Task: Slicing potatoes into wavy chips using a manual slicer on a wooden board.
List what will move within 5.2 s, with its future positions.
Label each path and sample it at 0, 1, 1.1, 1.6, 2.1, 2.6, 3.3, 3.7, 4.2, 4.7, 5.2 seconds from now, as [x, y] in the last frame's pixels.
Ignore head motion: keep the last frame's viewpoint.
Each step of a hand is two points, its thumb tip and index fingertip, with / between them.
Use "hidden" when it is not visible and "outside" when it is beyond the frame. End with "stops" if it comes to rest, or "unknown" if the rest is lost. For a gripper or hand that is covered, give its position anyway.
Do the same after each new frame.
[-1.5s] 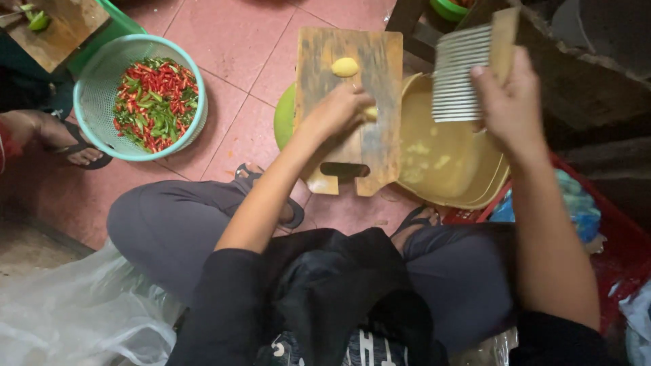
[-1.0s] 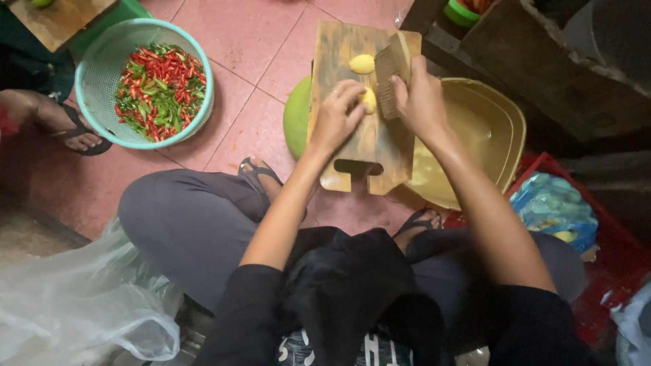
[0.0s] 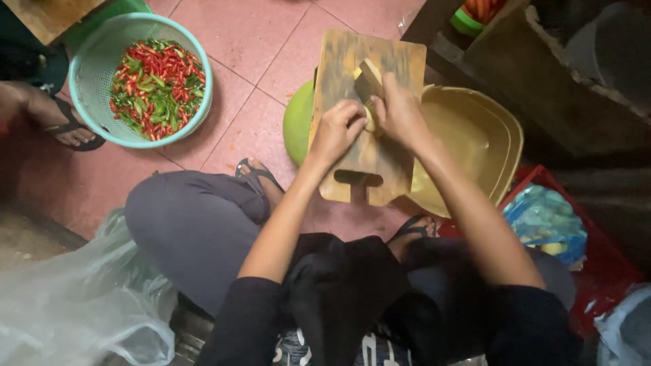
crinkle cutter with wooden handle: [368, 85] [398, 98] [401, 96] [391, 91] [373, 99] [374, 94] [573, 75] [641, 109] [448, 90] [380, 90] [384, 98]
peeled potato half: [358, 73] [358, 73] [358, 73] [358, 73] [358, 73] [358, 73] [358, 73] [358, 73] [377, 124] [374, 124] [371, 125]
left hand: [363, 121]/[361, 117] [379, 136]/[372, 117] [378, 137]/[373, 117] [376, 134]/[368, 118] [370, 134]/[371, 122] [369, 133]/[369, 126] [454, 125]/[449, 123] [477, 125]/[479, 118] [379, 140]/[380, 120] [371, 127]/[371, 120] [364, 125]/[366, 118]
right hand: [376, 97]/[387, 88] [403, 112]/[414, 102] [405, 108]/[417, 100] [395, 101]/[410, 93] [380, 110]/[388, 101] [380, 106]/[393, 95] [567, 72]/[584, 60] [641, 115]/outside [451, 93]/[468, 81] [383, 101]/[398, 93] [392, 99]/[406, 88]

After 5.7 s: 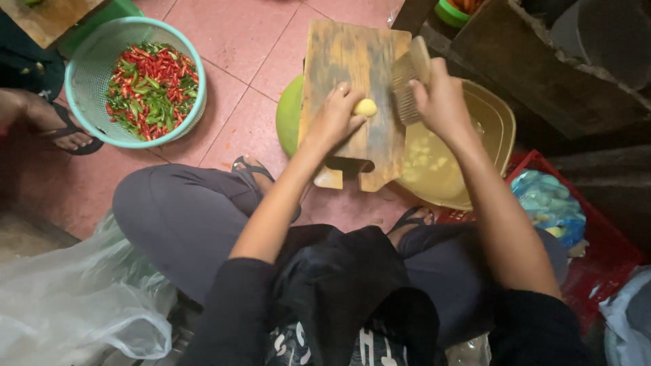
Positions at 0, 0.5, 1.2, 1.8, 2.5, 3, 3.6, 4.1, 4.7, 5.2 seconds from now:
crinkle cutter with wooden handle: [411, 78] [375, 72] [369, 78] [367, 90] outside outside outside outside [604, 83] [419, 71]
peeled potato half: [365, 108] [366, 109] [363, 113] [358, 120] hidden hidden hidden hidden hidden hidden
small round peeled potato: hidden hidden hidden hidden hidden hidden hidden hidden [394, 123] [357, 106]
left hand: [363, 122]/[364, 103] [360, 115]/[361, 101] [356, 118]/[358, 105] [354, 122]/[353, 110] [449, 134]/[445, 133] [511, 253]/[514, 252] [501, 265]/[503, 253] [541, 241]/[544, 234] [393, 124]/[394, 102] [362, 118]/[355, 96]
right hand: [411, 82]/[427, 74] [379, 83]/[393, 74] [374, 88]/[387, 80] [370, 96]/[383, 88] outside outside outside outside [607, 85]/[620, 80] [421, 74]/[435, 66]

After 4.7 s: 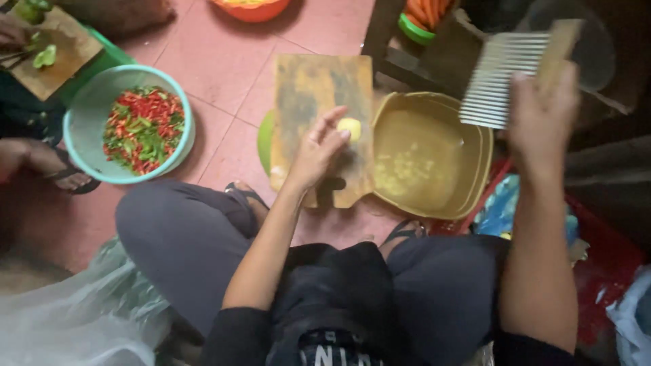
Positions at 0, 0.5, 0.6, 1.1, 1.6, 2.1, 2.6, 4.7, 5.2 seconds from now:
crinkle cutter with wooden handle: [517, 74] [368, 82] [365, 83] [348, 93] [325, 94] [314, 88] [319, 90] hidden hidden
small round peeled potato: [349, 129] [323, 120] [326, 127] [327, 119] [325, 127] hidden hidden [333, 86] [333, 86]
round peeled potato half: hidden hidden hidden hidden hidden hidden hidden [342, 102] [318, 67]
left hand: [346, 130]/[347, 111] [327, 129]/[318, 110] [329, 133]/[320, 115] [331, 129]/[317, 106] [320, 124]/[318, 118] [319, 119]/[318, 112] [323, 123]/[320, 111] [331, 119]/[344, 115] [320, 106]/[325, 102]
right hand: [518, 75]/[530, 70] [368, 84]/[381, 77] [366, 83]/[379, 74] [351, 94]/[365, 87] [329, 104]/[341, 97] [323, 102]/[329, 91] [326, 105]/[334, 97] unknown

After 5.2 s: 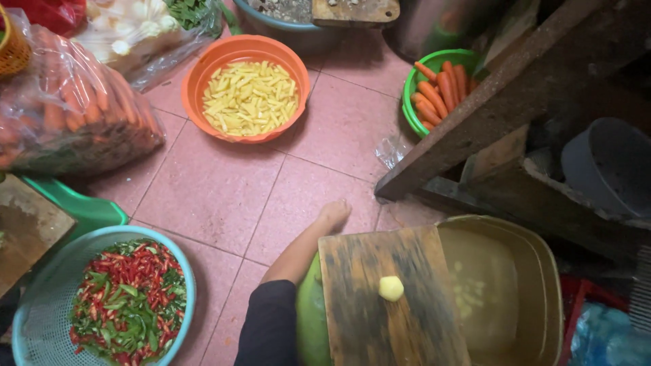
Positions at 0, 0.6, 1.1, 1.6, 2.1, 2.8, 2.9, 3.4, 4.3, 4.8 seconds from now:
crinkle cutter with wooden handle: hidden outside [564, 352] outside outside [545, 362] [515, 353] [413, 344] outside [441, 342]
round peeled potato half: [344, 195] [301, 163] [461, 362] [337, 362] [304, 312] outside outside [428, 365] [429, 363] outside
left hand: [341, 217]/[345, 212] [289, 170]/[298, 160] [450, 363]/[452, 341] [335, 356]/[329, 337] [302, 309]/[297, 296] [408, 364]/[405, 356] outside outside/[415, 365] outside/[432, 352] outside

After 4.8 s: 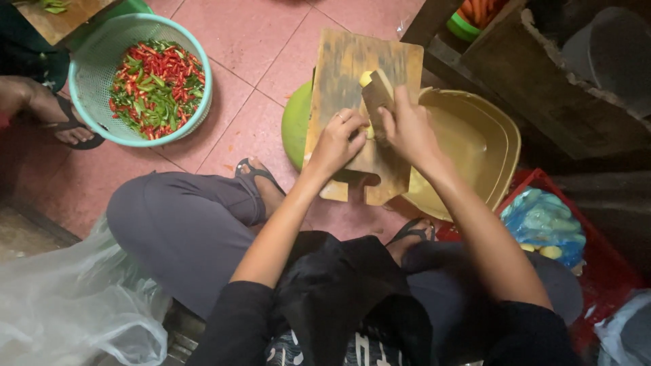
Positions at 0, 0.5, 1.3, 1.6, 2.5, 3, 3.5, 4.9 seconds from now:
crinkle cutter with wooden handle: [378, 97] [375, 106] [631, 131] [558, 110] [363, 84] [438, 76] [392, 103] outside
small round peeled potato: [366, 78] [366, 78] [366, 78] [367, 101] [370, 114] [371, 120] [374, 133] hidden
left hand: [364, 133]/[366, 124] [371, 144]/[368, 119] [440, 88]/[450, 67] [386, 115]/[383, 93] [361, 115]/[363, 107] [367, 125]/[382, 110] [375, 137]/[376, 124] [464, 177]/[468, 171]
right hand: [383, 109]/[397, 101] [383, 110]/[394, 99] [635, 136]/[645, 133] [559, 110]/[574, 105] [373, 101]/[382, 93] [441, 77]/[457, 68] [395, 108]/[410, 102] outside

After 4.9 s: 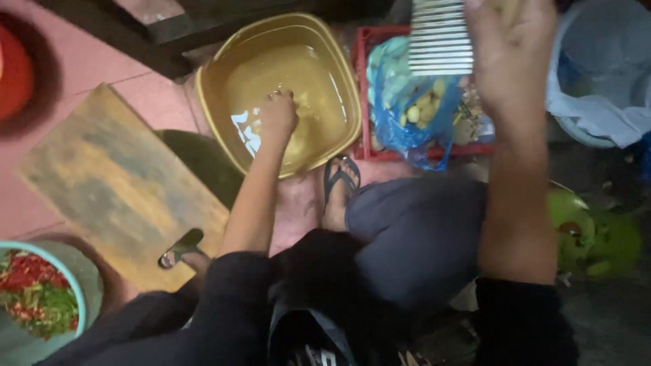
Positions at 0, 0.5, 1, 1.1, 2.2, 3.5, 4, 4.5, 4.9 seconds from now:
crinkle cutter with wooden handle: [453, 33] outside outside outside [119, 126] [142, 306] [143, 292] [99, 26] [121, 233]
peeled potato with dark spot: hidden hidden hidden hidden [135, 224] [110, 243] [115, 234] [120, 204] [107, 191]
left hand: [294, 105]/[291, 96] [415, 132]/[414, 131] [421, 120]/[419, 117] [422, 121]/[420, 117] [125, 240]/[119, 213] [137, 250]/[85, 237] [143, 244]/[97, 238] [105, 226]/[114, 191] [110, 216]/[111, 186]
right hand: outside outside outside outside [116, 126]/[119, 111] [142, 278]/[95, 272] [138, 258]/[94, 263] [124, 58]/[91, 29] [145, 191]/[71, 204]

